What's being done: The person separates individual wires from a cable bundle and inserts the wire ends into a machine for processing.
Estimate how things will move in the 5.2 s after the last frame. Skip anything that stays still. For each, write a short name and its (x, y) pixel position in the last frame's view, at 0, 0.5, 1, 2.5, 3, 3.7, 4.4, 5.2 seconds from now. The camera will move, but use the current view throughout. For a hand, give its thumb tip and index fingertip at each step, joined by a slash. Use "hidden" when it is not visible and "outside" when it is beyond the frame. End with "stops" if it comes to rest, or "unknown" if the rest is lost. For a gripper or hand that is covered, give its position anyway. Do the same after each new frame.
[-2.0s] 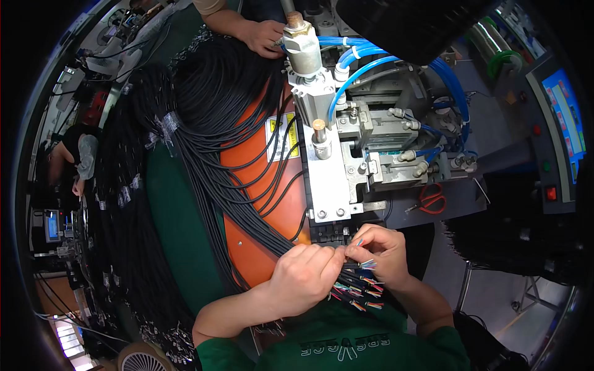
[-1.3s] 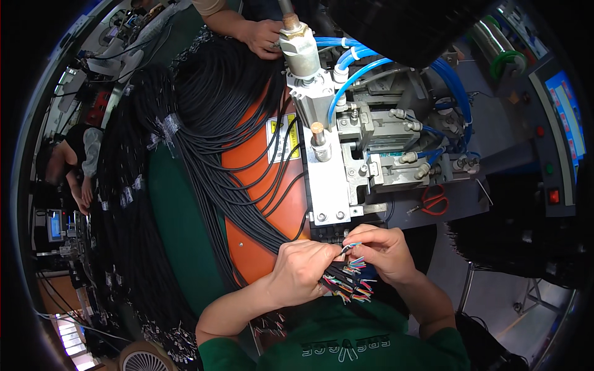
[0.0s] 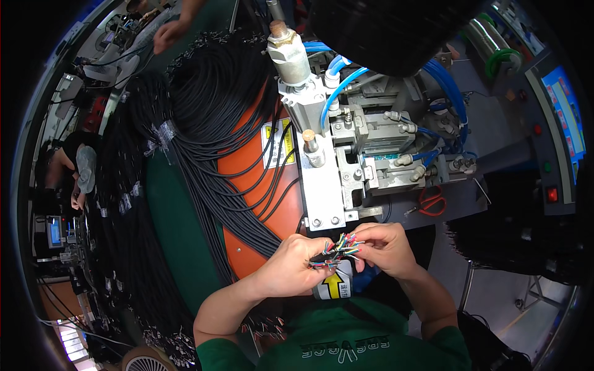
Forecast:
bundle of black cables: (248, 227) (245, 228) (245, 228) (232, 219) (231, 218) (238, 229) (236, 228) (244, 234)
black cable with colored wire ends: (336, 246) (338, 242) (339, 239) (322, 240) hidden hidden hidden hidden
black cable with colored wire ends: hidden hidden hidden hidden hidden (334, 243) (336, 259) (337, 256)
left hand: (333, 268)/(334, 261) (323, 270)/(339, 245) (324, 270)/(343, 240) (290, 265)/(305, 247) (311, 276)/(310, 252) (327, 280)/(320, 250) (323, 288)/(330, 257) (330, 277)/(330, 261)
right hand: (351, 249)/(342, 243) (351, 244)/(356, 243) (351, 242)/(353, 238) (344, 236)/(349, 237) (340, 260)/(330, 241) (352, 245)/(342, 230) (338, 264)/(334, 254) (350, 255)/(338, 246)

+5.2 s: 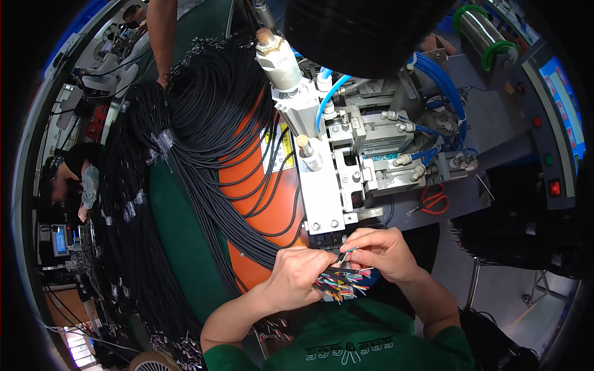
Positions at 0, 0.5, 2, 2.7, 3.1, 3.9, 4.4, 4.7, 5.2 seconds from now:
bundle of black cables: (247, 238) (247, 243) (240, 236) (221, 235) (229, 241) (238, 241) (242, 244) stops
black cable with colored wire ends: (340, 258) (340, 245) (340, 237) hidden hidden hidden hidden hidden hidden
left hand: (334, 279)/(333, 263) (326, 271)/(338, 244) (327, 264)/(342, 243) (286, 259)/(296, 239) (300, 271)/(298, 263) (323, 270)/(331, 245) (334, 262)/(328, 257) (331, 269)/(330, 255) (329, 267)/(335, 249)
right hand: (353, 257)/(340, 248) (353, 247)/(358, 244) (348, 238)/(352, 235) (344, 241)/(348, 234) (329, 268)/(319, 255) (353, 245)/(342, 239) (343, 259)/(336, 241) (351, 253)/(339, 244) (351, 248)/(357, 247)

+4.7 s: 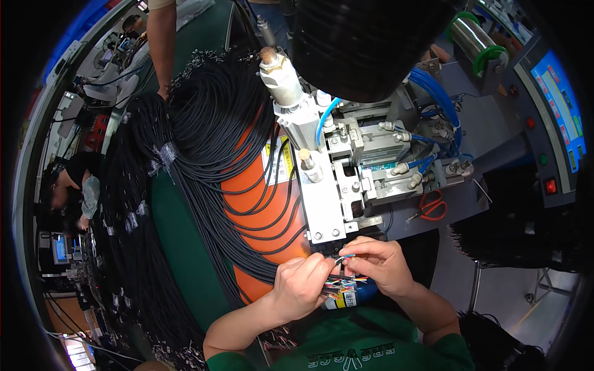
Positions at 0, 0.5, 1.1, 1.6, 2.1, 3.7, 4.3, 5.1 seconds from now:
bundle of black cables: (246, 257) (246, 258) (246, 261) (241, 258) (231, 263) (242, 254) (232, 248) (245, 264)
black cable with colored wire ends: (337, 261) (340, 252) (343, 249) (342, 247) hidden hidden hidden hidden
left hand: (333, 278)/(332, 264) (331, 276)/(337, 259) (331, 277)/(348, 250) (328, 272)/(340, 251) (311, 277)/(319, 260) (340, 270)/(345, 253) (345, 270)/(350, 251) (344, 271)/(341, 262)
right hand: (352, 262)/(341, 253) (352, 257)/(358, 256) (354, 253)/(356, 248) (354, 247)/(357, 244) (343, 273)/(336, 258) (357, 245)/(350, 238) (355, 249)/(350, 248) (357, 255)/(345, 247)

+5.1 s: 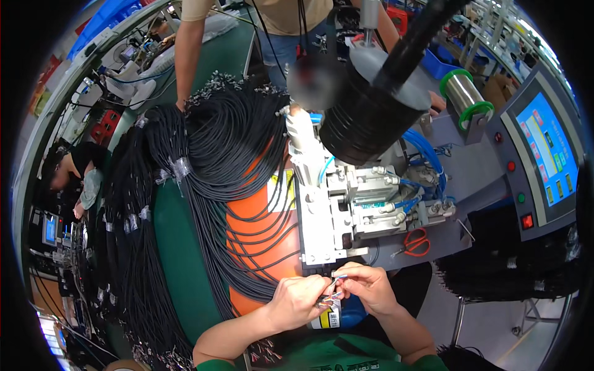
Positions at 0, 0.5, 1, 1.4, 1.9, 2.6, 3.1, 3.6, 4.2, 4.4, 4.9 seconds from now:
bundle of black cables: (241, 280) (241, 282) (241, 284) (240, 285) (238, 283) (238, 280) (228, 281) (234, 274) (243, 267) stops
left hand: (332, 296)/(330, 288) (326, 303)/(327, 297) (315, 303)/(331, 279) (317, 301)/(338, 278) (320, 300)/(336, 277) (319, 294)/(328, 277) (296, 292)/(303, 277) (317, 291)/(320, 281) (324, 300)/(325, 291) stops
right hand: (345, 283)/(335, 275) (344, 287)/(338, 282) (343, 281)/(347, 280) (342, 280)/(345, 278) (342, 281)/(345, 279) (341, 275)/(344, 272) (327, 300)/(326, 291) (341, 286)/(334, 276) (332, 289)/(329, 282) (334, 291)/(332, 272) (343, 285)/(333, 278)

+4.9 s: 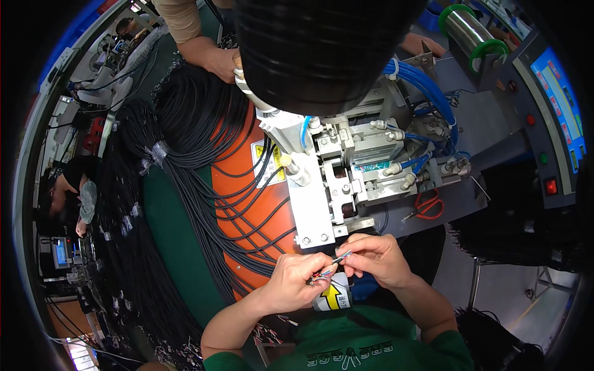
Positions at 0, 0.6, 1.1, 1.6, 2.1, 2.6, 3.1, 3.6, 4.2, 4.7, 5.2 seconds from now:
bundle of black cables: (237, 251) (236, 256) (237, 256) (237, 255) (222, 257) (223, 249) (233, 247) (237, 248) (238, 247) (238, 253) (236, 254)
black cable with colored wire ends: (336, 260) (337, 251) (337, 249) (337, 247) hidden hidden hidden hidden hidden hidden hidden
black cable with colored wire ends: hidden hidden hidden hidden hidden hidden (331, 262) (330, 262) (334, 262) (335, 252) (336, 248)
left hand: (329, 278)/(328, 271) (322, 286)/(336, 255) (324, 280)/(340, 251) (325, 276)/(337, 251) (298, 279)/(305, 257) (304, 281)/(310, 259) (328, 273)/(327, 265) (332, 270)/(329, 268) (331, 282)/(323, 279) (317, 280)/(331, 253) (323, 274)/(337, 250)
right hand: (348, 259)/(336, 252) (347, 255)/(353, 255) (346, 254)/(350, 251) (347, 250)/(349, 243) (342, 250)/(348, 249) (324, 280)/(320, 269) (345, 260)/(333, 256) (340, 269)/(335, 248) (347, 259)/(338, 254) (347, 254)/(352, 252) (348, 253)/(350, 250)

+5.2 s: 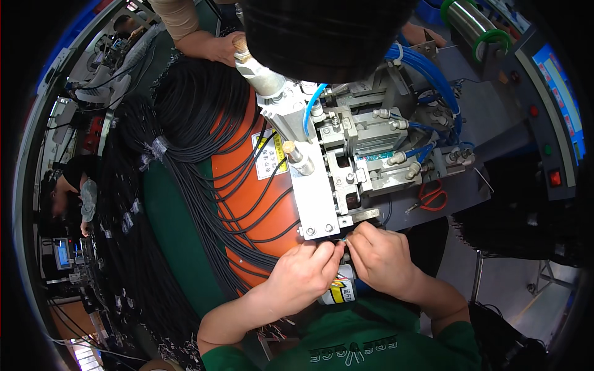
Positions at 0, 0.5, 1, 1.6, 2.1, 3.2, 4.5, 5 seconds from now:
bundle of black cables: (239, 249) (224, 245) (229, 238) (239, 237) (241, 237) (242, 239) (237, 237) (232, 240)
black cable with colored wire ends: (340, 241) (325, 245) hidden hidden hidden hidden hidden hidden
black cable with colored wire ends: hidden hidden hidden (331, 262) (330, 260) (336, 259) (337, 242) hidden
left hand: (327, 268)/(341, 243) (301, 273)/(313, 251) (310, 276)/(309, 258) (329, 271)/(326, 264) (333, 273)/(326, 271) (328, 277)/(328, 274) (318, 275)/(331, 246) (305, 263)/(300, 246)
right hand: (352, 246)/(354, 243) (347, 242)/(350, 239) (322, 284)/(317, 272) (342, 264)/(332, 258) (336, 270)/(333, 249) (345, 262)/(341, 258) (350, 242)/(352, 238) (328, 279)/(321, 263)

